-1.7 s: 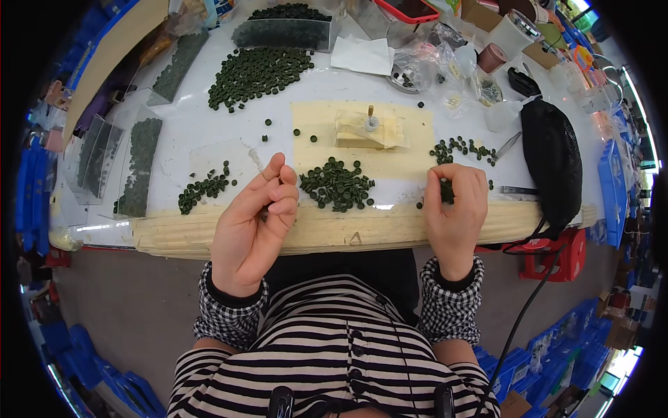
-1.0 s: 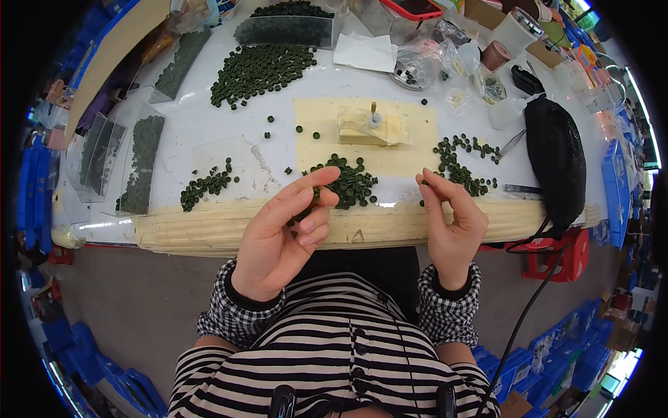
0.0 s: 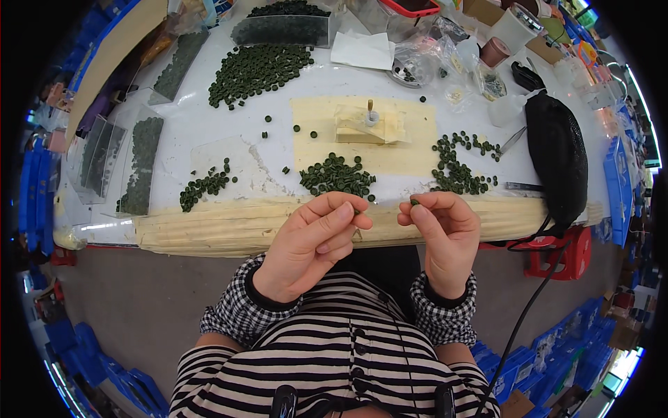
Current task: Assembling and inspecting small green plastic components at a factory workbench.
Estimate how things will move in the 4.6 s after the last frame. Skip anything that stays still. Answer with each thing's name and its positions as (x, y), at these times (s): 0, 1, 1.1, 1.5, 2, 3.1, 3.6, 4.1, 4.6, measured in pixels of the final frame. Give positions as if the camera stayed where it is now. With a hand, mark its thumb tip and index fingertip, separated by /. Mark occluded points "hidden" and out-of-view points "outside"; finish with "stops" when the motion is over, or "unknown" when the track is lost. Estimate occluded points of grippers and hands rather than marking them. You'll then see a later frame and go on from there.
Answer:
small green plastic cap: (414, 202) (377, 221) (374, 222) (371, 221) (366, 220) (371, 221) stops
small green plastic part: (356, 212) (366, 223) (367, 222) (367, 222) (364, 221) (369, 222) stops
left hand: (339, 205)/(364, 201) (362, 229)/(368, 214) (364, 233)/(367, 215) (363, 236)/(362, 215) (357, 231)/(361, 210) (361, 228)/(369, 211) stops
right hand: (415, 211)/(415, 197) (379, 230)/(385, 220) (377, 231)/(383, 221) (377, 229)/(381, 219) (377, 232)/(376, 218) stops

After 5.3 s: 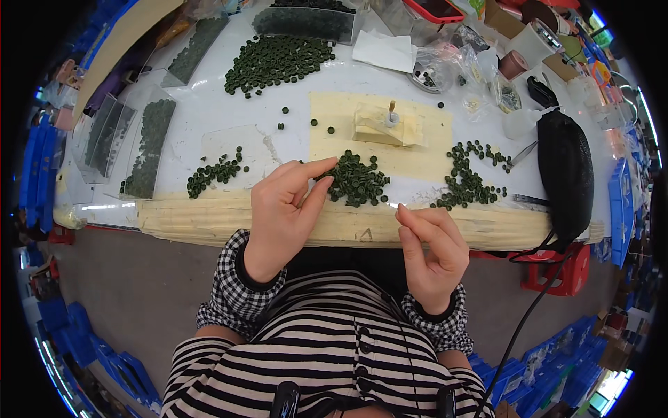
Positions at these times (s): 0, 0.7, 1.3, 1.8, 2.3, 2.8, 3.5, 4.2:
handful of small green plastic parts: hidden (293, 219) (315, 219) (320, 218) (326, 217) (331, 216) (334, 223) hidden
small green plastic cap: hidden hidden hidden hidden (417, 217) (426, 210) (393, 226) (391, 224)
small green plastic part: hidden hidden hidden hidden hidden (366, 208) (376, 222) (386, 225)
left hand: (328, 183)/(333, 163) (305, 178)/(327, 159) (326, 187)/(357, 176) (340, 194)/(366, 194) (350, 209)/(365, 210) (358, 211)/(376, 195) (366, 229)/(374, 215) (380, 231)/(385, 217)
right hand: (405, 228)/(404, 208) (398, 228)/(398, 210) (455, 211)/(460, 205) (436, 212)/(440, 209) (417, 223)/(424, 217) (426, 221)/(427, 203) (392, 234)/(399, 224) (390, 229)/(401, 223)

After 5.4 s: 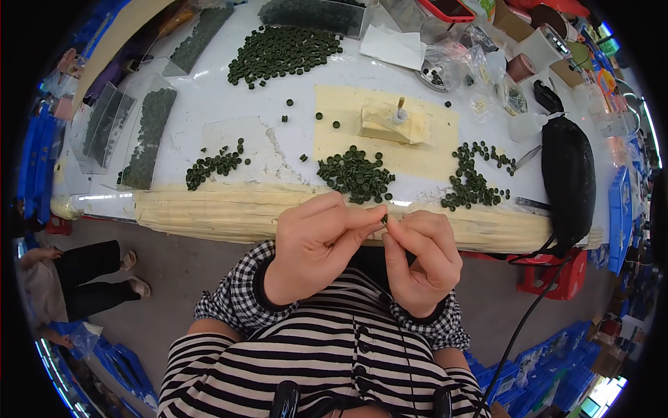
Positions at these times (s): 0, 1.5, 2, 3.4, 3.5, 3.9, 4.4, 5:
handful of small green plastic parts: hidden hidden hidden hidden hidden (264, 194) (281, 208) hidden
left hand: (373, 227)/(383, 210) (373, 220)/(382, 203) (371, 221)/(382, 204) (335, 178)/(336, 164) (332, 178)/(333, 162) (269, 151)/(288, 135) (281, 160)/(308, 151) (333, 185)/(348, 213)

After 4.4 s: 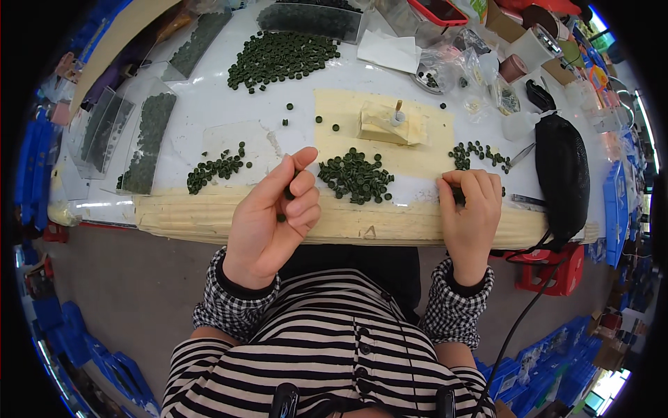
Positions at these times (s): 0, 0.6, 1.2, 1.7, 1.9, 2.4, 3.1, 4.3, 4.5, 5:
handful of small green plastic parts: (284, 209) hidden hidden (338, 219) hidden hidden hidden hidden hidden hidden
small green plastic cap: hidden hidden (430, 199) (400, 226) (400, 226) (391, 223) (391, 222) (375, 222) (373, 214) (371, 227)
small green plastic part: hidden hidden hidden (372, 216) (374, 219) (376, 220) (385, 224) (373, 222) (371, 214) (369, 227)
left hand: (284, 162)/(310, 153) (335, 186)/(350, 212) (356, 208)/(379, 201) (361, 212)/(382, 201) (360, 216)/(381, 206) (363, 214)/(377, 219) (378, 231)/(386, 218) (369, 219)/(374, 215) (368, 220)/(372, 209) (365, 231)/(368, 219)
right hand: (447, 184)/(452, 182) (444, 198)/(450, 197) (431, 212)/(435, 202) (399, 234)/(407, 225) (397, 234)/(407, 224) (390, 232)/(399, 223) (388, 225)/(396, 220) (383, 237)/(385, 222) (383, 233)/(387, 217) (374, 246)/(380, 230)

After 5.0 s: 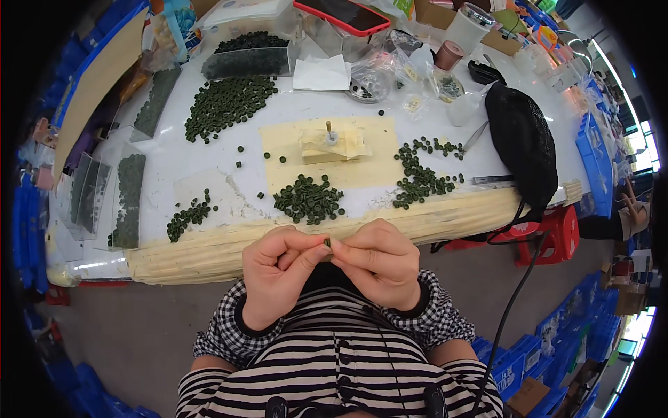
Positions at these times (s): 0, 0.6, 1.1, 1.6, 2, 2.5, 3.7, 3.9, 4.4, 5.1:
small green plastic cap: (328, 242) (316, 233) (321, 236) (330, 234) (333, 233) (331, 235) (331, 233) (334, 234) hidden hidden
small green plastic part: (326, 242) (315, 233) (320, 236) (328, 235) (331, 234) (329, 237) (329, 233) (331, 234) hidden hidden
left hand: (324, 247)/(324, 236) (308, 235)/(313, 230) (318, 243)/(319, 228) (323, 244)/(323, 224) (323, 243)/(325, 224) (325, 245)/(325, 228) (323, 242)/(324, 225) (325, 243)/(327, 226) (300, 210)/(300, 195) (257, 209)/(272, 185)
right hand: (336, 259)/(332, 243) outside (385, 413)/outside (356, 258)/(339, 230) (352, 259)/(336, 232) (349, 260)/(333, 235) (351, 259)/(334, 235) (354, 258)/(337, 236) (400, 181)/(402, 157) (404, 163)/(406, 156)

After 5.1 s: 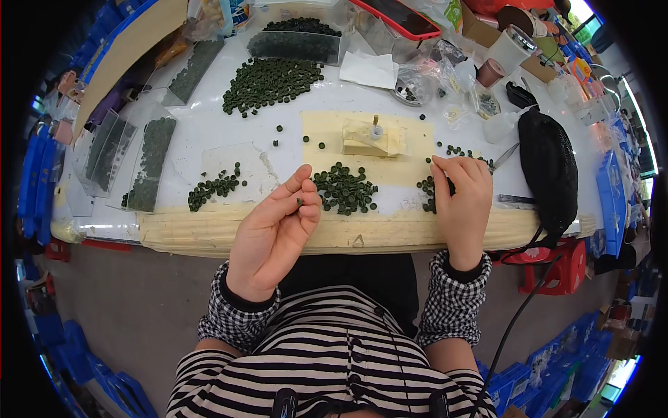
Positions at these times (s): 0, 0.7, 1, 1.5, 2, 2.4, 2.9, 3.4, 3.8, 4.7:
handful of small green plastic parts: (300, 204) (318, 216) (338, 227) (340, 246) (332, 238) (324, 233) (315, 225) (313, 231) (310, 231) hidden
small green plastic cap: hidden hidden hidden hidden (387, 217) (366, 210) (365, 215) (361, 217) (362, 217) (356, 213)
left hand: (289, 190)/(307, 169) (311, 190)/(345, 176) (314, 183)/(365, 187) (349, 213)/(368, 201) (333, 208)/(346, 195) (339, 211)/(354, 197) (342, 217)/(353, 207) (352, 226)/(352, 208) (352, 229)/(351, 212) (345, 222)/(350, 207)
right hand: (438, 169)/(440, 162) (406, 202)/(413, 194) (370, 228)/(366, 213) (380, 223)/(377, 200) (384, 224)/(393, 213) (372, 226)/(372, 209) (367, 225)/(365, 210) (365, 226)/(367, 215) (367, 227)/(369, 215) (366, 234)/(364, 215)

